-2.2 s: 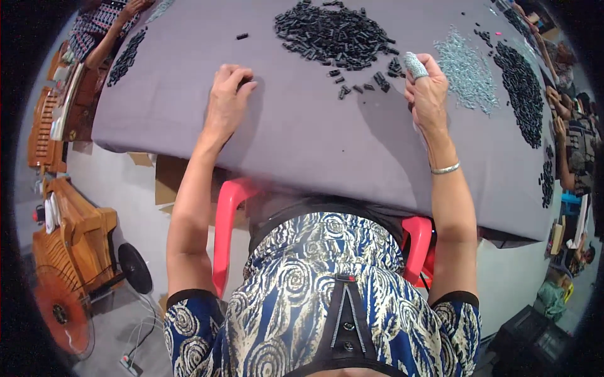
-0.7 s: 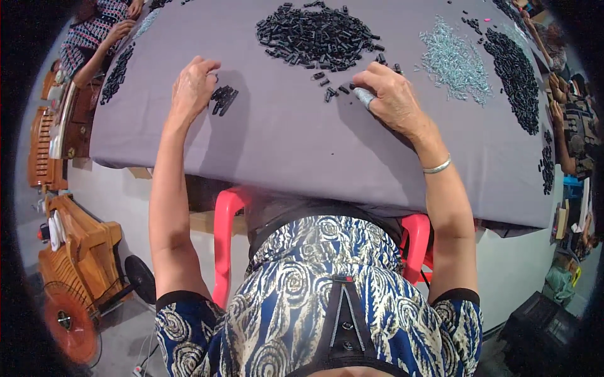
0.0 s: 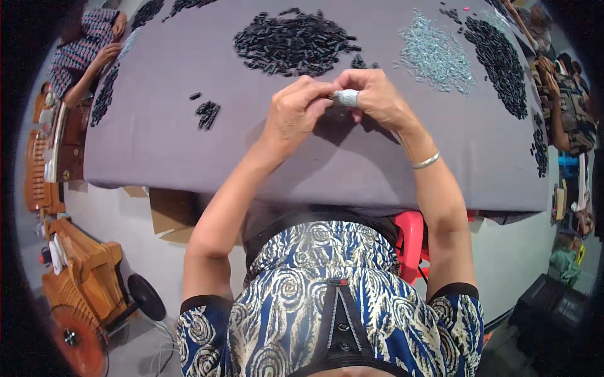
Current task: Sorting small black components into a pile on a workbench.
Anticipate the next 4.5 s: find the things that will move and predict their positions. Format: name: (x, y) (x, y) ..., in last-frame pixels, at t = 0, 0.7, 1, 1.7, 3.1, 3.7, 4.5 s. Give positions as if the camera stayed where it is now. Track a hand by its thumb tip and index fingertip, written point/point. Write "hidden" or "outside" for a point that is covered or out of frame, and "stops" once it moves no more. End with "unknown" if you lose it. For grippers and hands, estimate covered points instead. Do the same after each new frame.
small black plastic tube: (329, 96) (320, 94) (322, 95) (321, 94) (341, 83) (331, 90) (322, 89)
tiny silver spring: hidden hidden hidden (376, 69) (362, 70) (334, 86) hidden
left hand: (328, 101)/(331, 90) (310, 92)/(315, 85) (315, 97)/(319, 90) (311, 96)/(315, 87) (336, 88)/(340, 80) (327, 94)/(330, 88) (322, 96)/(321, 79)
right hand: (335, 96)/(336, 95) (403, 59)/(399, 51) (402, 69)/(393, 61) (382, 65)/(382, 63) (367, 65)/(366, 66) (338, 82)/(337, 83) (330, 90)/(329, 87)

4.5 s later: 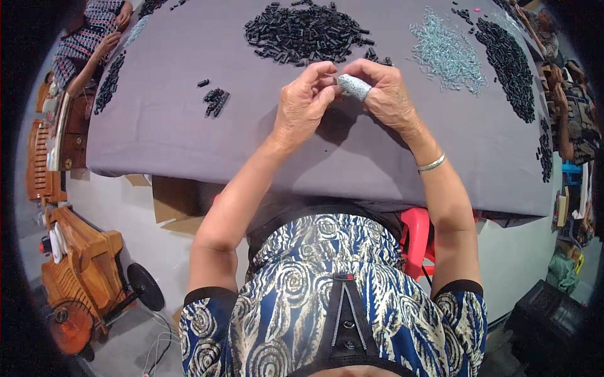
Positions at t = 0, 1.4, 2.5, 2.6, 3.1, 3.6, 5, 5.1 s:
small black plastic tube: (335, 81) (297, 78) (311, 84) (318, 88) (324, 92) (324, 93) (329, 103) (329, 105)
small black plastic plunger: hidden (365, 71) (338, 75) (334, 76) (328, 87) (327, 88) (335, 101) (335, 103)
left hand: (335, 88)/(334, 71) (297, 84)/(296, 75) (308, 90)/(309, 81) (314, 94)/(314, 85) (321, 101)/(319, 92) (320, 101)/(321, 91) (323, 107)/(329, 101) (323, 107)/(329, 102)
right hand: (344, 82)/(342, 79) (375, 74)/(369, 68) (350, 87)/(338, 77) (343, 80)/(336, 71) (335, 87)/(330, 85) (335, 91)/(327, 85) (338, 106)/(337, 97) (338, 107)/(337, 98)

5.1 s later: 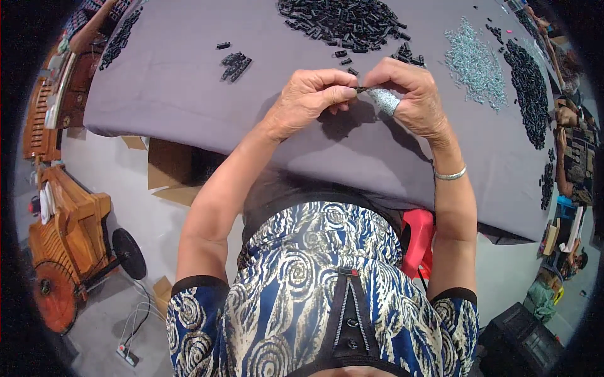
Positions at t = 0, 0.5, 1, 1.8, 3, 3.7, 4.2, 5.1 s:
small black plastic tube: (358, 90) (356, 86) (359, 76) (376, 97) (231, 54) hidden hidden hidden
small black plastic plunger: (365, 89) (361, 85) (367, 75) hidden hidden hidden hidden hidden
small black plastic piece: hidden hidden hidden hidden (348, 61) (342, 63) (366, 62) (386, 57)
left hand: (351, 91)/(357, 87) (352, 93)/(359, 90) (354, 83)/(359, 75) (374, 110)/(378, 91) (235, 56)/(228, 51) (327, 67)/(332, 58) (337, 69)/(338, 58) (342, 76)/(344, 70)
right hand: (368, 94)/(369, 84) (366, 92)/(366, 82) (388, 70)/(371, 74) (380, 86)/(356, 104) (425, 51)/(417, 62) (370, 79)/(356, 65) (370, 71)/(372, 52) (394, 65)/(394, 47)

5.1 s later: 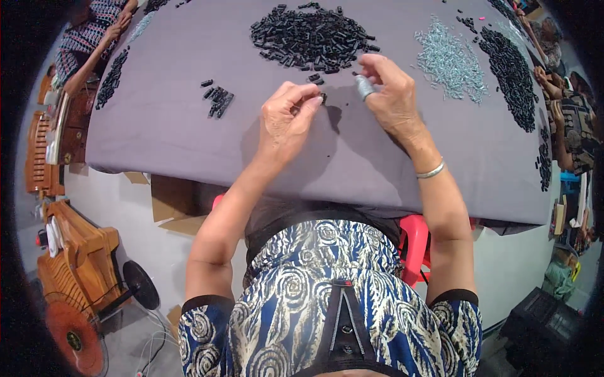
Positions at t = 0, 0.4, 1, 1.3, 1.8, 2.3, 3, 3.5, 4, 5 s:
tiny silver spring: hidden hidden hidden hidden hidden (407, 60) (330, 98) hidden hidden hidden
left hand: (317, 99)/(318, 93) (307, 103)/(313, 90) (322, 106)/(321, 95) (319, 101)/(329, 95) (327, 110)/(328, 101) (326, 106)/(328, 99) (325, 108)/(328, 99) (327, 111)/(330, 104) (323, 102)/(325, 94) (330, 106)/(333, 96)
right hand: (365, 79)/(362, 61) (378, 84)/(368, 74) (362, 93)/(361, 87) (335, 112)/(333, 97) (423, 64)/(419, 56) (409, 65)/(407, 62) (334, 98)/(335, 96) (338, 101)/(339, 101) (385, 75)/(384, 71) (344, 101)/(345, 92)

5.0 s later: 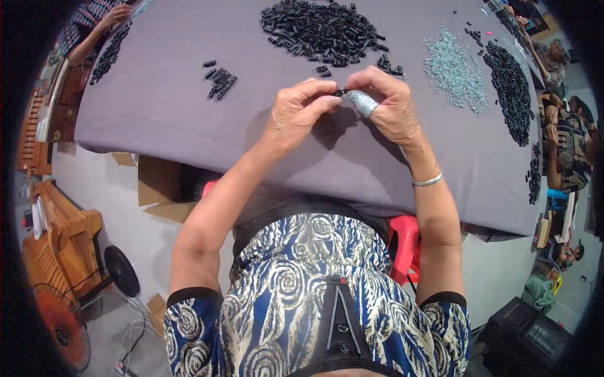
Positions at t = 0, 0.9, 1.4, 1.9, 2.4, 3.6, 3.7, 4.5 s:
small black plastic tube: (338, 93) (338, 97) (337, 94) (338, 93) (327, 84) (337, 96) stops
left hand: (334, 100)/(338, 90) (333, 102)/(339, 92) (334, 99)/(337, 91) (336, 98)/(339, 92) (326, 90)/(327, 80) (336, 99)/(338, 91) stops
right hand: (350, 97)/(351, 88) (359, 103)/(348, 92) (353, 95)/(347, 82) (353, 85)/(345, 86) (367, 96)/(363, 88) (359, 93)/(357, 90) (361, 90)/(356, 85) (343, 105)/(343, 93)

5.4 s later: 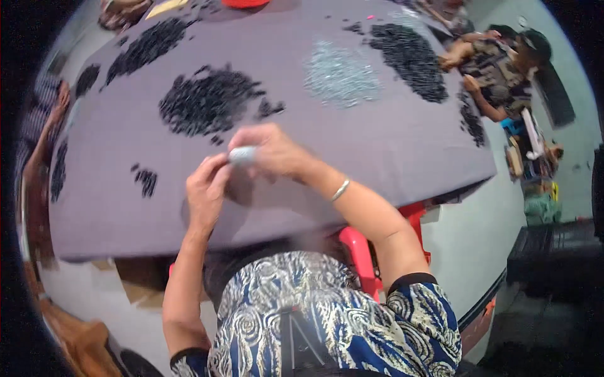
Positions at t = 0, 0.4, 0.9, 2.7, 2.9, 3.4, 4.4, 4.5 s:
small black plastic tube: (228, 158) (239, 149) (240, 151) (244, 159) (227, 142) (203, 146) (167, 153) (167, 153)
left hand: (230, 164)/(232, 156) (237, 156)/(237, 146) (238, 157)/(238, 149) (253, 168)/(251, 153) (224, 151)/(222, 142) (148, 164)/(143, 155) (212, 132)/(211, 124) (215, 135)/(213, 127)
right hand: (238, 152)/(235, 153) (246, 140)/(242, 142) (249, 148)/(243, 146) (244, 148)/(246, 166) (251, 129)/(254, 156) (273, 104)/(275, 114) (282, 96)/(283, 98) (284, 95)/(286, 97)

